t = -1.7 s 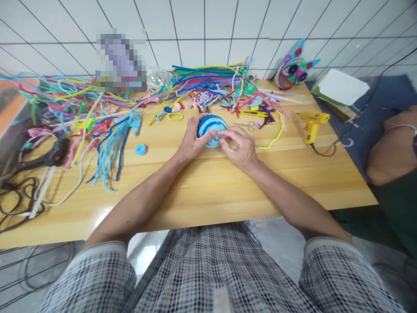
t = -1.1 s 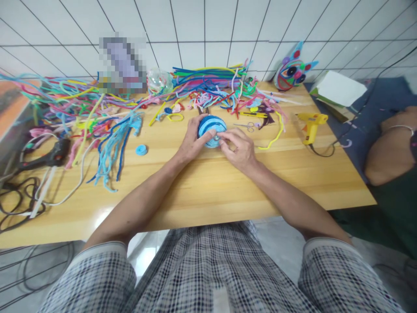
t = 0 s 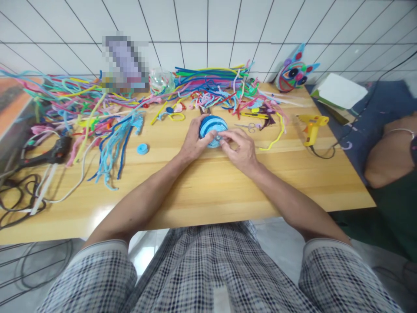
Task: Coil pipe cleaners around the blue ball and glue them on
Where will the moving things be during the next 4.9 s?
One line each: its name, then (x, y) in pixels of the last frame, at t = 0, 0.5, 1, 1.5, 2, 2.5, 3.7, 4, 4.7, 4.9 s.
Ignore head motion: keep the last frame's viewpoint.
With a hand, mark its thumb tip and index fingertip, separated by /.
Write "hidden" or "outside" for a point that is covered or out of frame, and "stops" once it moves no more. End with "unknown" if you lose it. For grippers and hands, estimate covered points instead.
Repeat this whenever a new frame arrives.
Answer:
yellow hot glue gun: (313, 124) (313, 124) (313, 124) (313, 124) (313, 124) (313, 124) (309, 123) (308, 123) (252, 132) (250, 137)

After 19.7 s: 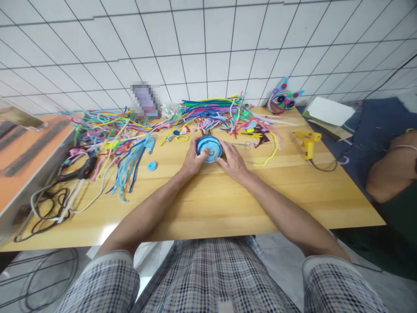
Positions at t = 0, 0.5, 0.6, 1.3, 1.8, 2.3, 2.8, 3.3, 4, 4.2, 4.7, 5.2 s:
right hand: (214, 157)/(216, 140) (211, 162)/(214, 140) (211, 162)/(215, 140) (214, 161)/(219, 139) (217, 155)/(219, 141) (217, 154)/(219, 142) (217, 153)/(219, 141) (216, 154)/(219, 139) (216, 154)/(212, 146) stops

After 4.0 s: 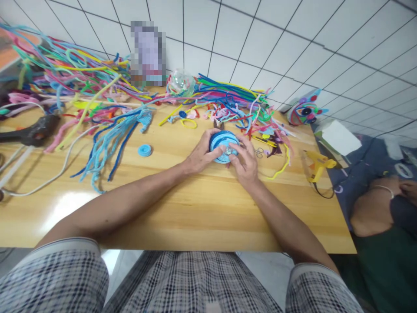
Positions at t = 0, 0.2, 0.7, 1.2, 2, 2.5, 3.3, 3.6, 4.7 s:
left hand: (225, 148)/(220, 132) (226, 148)/(220, 134) (225, 149)/(220, 133) (224, 148)/(220, 132) (224, 150)/(219, 133) (224, 150)/(218, 133) (225, 148)/(223, 143) (226, 148)/(224, 145) (228, 159)/(227, 147)

